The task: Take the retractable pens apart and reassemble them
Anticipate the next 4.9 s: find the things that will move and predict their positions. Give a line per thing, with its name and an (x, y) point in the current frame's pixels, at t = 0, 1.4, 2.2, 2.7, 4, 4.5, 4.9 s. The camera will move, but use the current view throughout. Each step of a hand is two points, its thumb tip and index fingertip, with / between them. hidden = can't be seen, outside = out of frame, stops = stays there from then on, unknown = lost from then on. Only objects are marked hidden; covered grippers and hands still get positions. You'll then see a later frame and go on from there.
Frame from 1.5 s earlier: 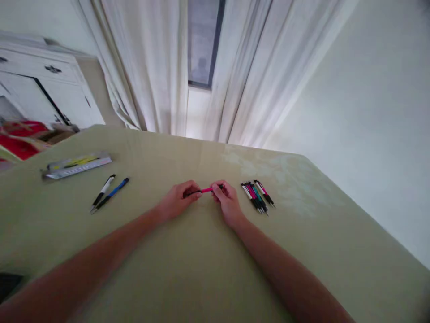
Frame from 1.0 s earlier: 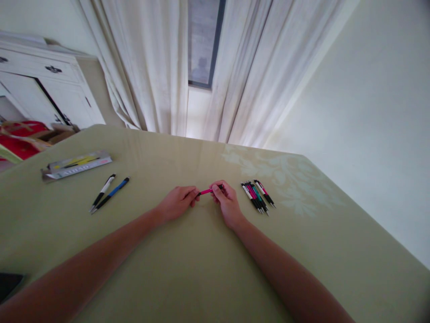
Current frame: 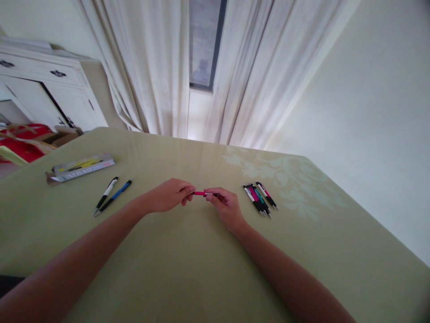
pink pen barrel: (205, 194) (219, 187) (219, 189) (215, 191) (223, 194) (225, 190) (221, 188)
thin ink refill: hidden (201, 188) (204, 190) (203, 191) (204, 196) (209, 189) (208, 193)
left hand: (196, 189)/(190, 201) (195, 189)/(195, 195) (199, 190)/(201, 192) (197, 193)/(206, 190) (203, 197)/(200, 199) (199, 190)/(198, 194) (195, 186)/(194, 191)
right hand: (207, 196)/(205, 191) (216, 190)/(220, 188) (218, 190)/(215, 188) (215, 193)/(211, 190) (212, 196)/(211, 189) (221, 188)/(220, 191) (215, 196)/(215, 200)

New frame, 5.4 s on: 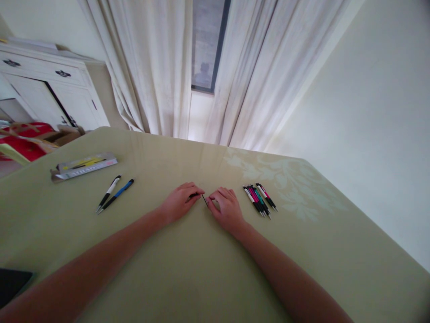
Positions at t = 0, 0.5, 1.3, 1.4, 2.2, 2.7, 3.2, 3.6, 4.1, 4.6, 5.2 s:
black pen grip section: (193, 196) (196, 198) (195, 200) (195, 201) (196, 200) (196, 198) (195, 200) (199, 199) (203, 198) (202, 200) (211, 196)
left hand: (201, 196)/(205, 195) (202, 202)/(203, 202) (203, 205)/(199, 202) (204, 206)/(199, 204) (204, 204)/(205, 199) (202, 200)/(204, 195) (202, 201)/(205, 197) (204, 205)/(213, 201) (203, 202)/(209, 194) stops
right hand: (208, 199)/(209, 202) (205, 203)/(203, 200) (205, 206)/(206, 205) (205, 207)/(206, 208) (212, 199)/(211, 200) (210, 200)/(210, 199) (210, 199)/(209, 198) (225, 190)/(223, 189) (210, 199)/(208, 198) (207, 202)/(205, 199) (212, 197)/(209, 191)

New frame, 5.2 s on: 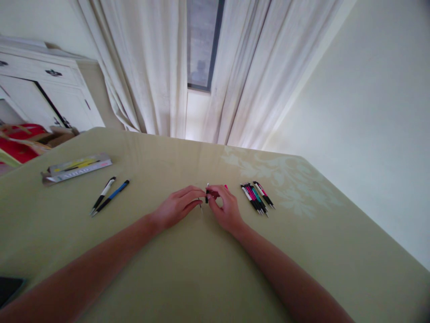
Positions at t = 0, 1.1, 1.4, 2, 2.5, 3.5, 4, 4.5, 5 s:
thin ink refill: (200, 205) (200, 205) (200, 205) (202, 205) (185, 181) (194, 190) (186, 182) stops
left hand: (200, 202)/(207, 196) (200, 197)/(204, 197) (184, 179)/(189, 174) (200, 201)/(201, 203) (192, 182)/(191, 183) (197, 193)/(200, 192) (192, 183)/(194, 180) stops
right hand: (210, 196)/(206, 190) (215, 196)/(214, 197) (219, 190)/(220, 190) (209, 195)/(210, 196) (207, 197)/(206, 196) (208, 195)/(208, 192) (212, 196)/(208, 190) (207, 197)/(205, 193) (204, 200)/(206, 192)

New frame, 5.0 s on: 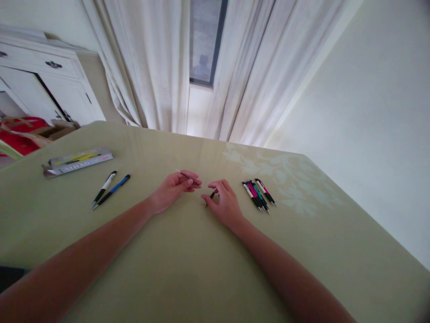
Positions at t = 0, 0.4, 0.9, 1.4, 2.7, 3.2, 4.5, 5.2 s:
black pen grip section: (212, 196) (209, 193) (206, 194) (194, 198) (192, 193) (194, 191) (195, 190) (201, 189)
left hand: (193, 180)/(196, 178) (194, 180)/(197, 177) (199, 190)/(205, 189) (198, 185)/(196, 169) (204, 198)/(203, 196) (202, 195)/(200, 192) (201, 194)/(201, 192) (198, 184)/(198, 184)
right hand: (205, 196)/(208, 188) (210, 194)/(207, 187) (207, 195)/(206, 190) (224, 181)/(228, 173) (204, 197)/(203, 197) (205, 195)/(206, 194) (206, 193)/(205, 194) (207, 189)/(207, 192)

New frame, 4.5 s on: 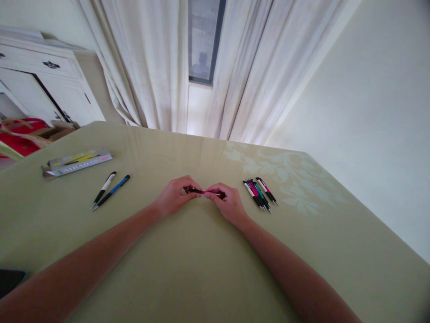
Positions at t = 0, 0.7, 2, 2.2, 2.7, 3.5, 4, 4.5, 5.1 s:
pink pen barrel: (214, 193) (216, 193) (218, 190) (219, 191) (219, 188) (221, 188) (265, 175) (264, 184) (264, 184)
black pen grip section: (196, 190) (201, 188) (202, 184) (202, 186) (203, 185) (204, 187) (236, 191) (272, 196) (272, 196)
blue pen barrel: (120, 184) (120, 184) (120, 184) (120, 184) (120, 184) (120, 184) (153, 184) (189, 183) (213, 183)
black pen grip section: (103, 200) (103, 200) (103, 200) (103, 200) (103, 200) (103, 200) hidden hidden (192, 183)
left hand: (202, 194)/(201, 192) (198, 184)/(198, 184) (197, 181)/(198, 181) (199, 185)/(198, 188) (197, 183)/(198, 190) (200, 190)/(199, 190) (137, 169)/(132, 170) (191, 186)/(191, 186) (199, 185)/(195, 183)
right hand: (206, 193)/(206, 193) (208, 189)/(208, 192) (211, 185)/(211, 188) (211, 186)/(211, 189) (213, 184)/(212, 188) (213, 187)/(217, 179) (256, 173)/(262, 178) (213, 184)/(212, 186) (219, 178)/(216, 186)

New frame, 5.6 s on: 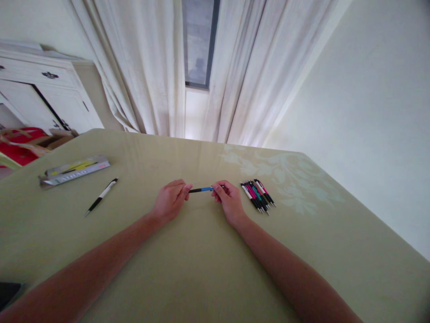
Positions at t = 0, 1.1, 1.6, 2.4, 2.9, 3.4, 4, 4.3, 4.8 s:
blue pen barrel: (210, 188) (210, 190) (210, 190) (210, 190) (211, 187) (219, 182) (220, 183) (218, 191) (218, 191)
black pen grip section: (194, 190) (192, 193) (195, 191) (193, 193) (188, 188) (179, 185) (180, 187) (184, 190) (180, 186)
thin ink refill: hidden hidden hidden hidden (197, 186) (191, 182) (194, 183) (202, 188) (211, 182)
left hand: (191, 185)/(187, 200) (198, 192)/(197, 182) (197, 192)/(199, 179) (199, 194)/(199, 194) (191, 189)/(197, 188) (186, 184)/(188, 186) (190, 184)/(190, 186) (196, 189)/(195, 191) (192, 183)/(190, 190)
right hand: (214, 184)/(213, 188) (213, 184)/(213, 188) (213, 184)/(212, 188) (212, 185)/(212, 188) (215, 183)/(214, 186) (222, 184)/(225, 183) (221, 187)/(222, 184) (212, 194)/(212, 187) (221, 184)/(221, 189)

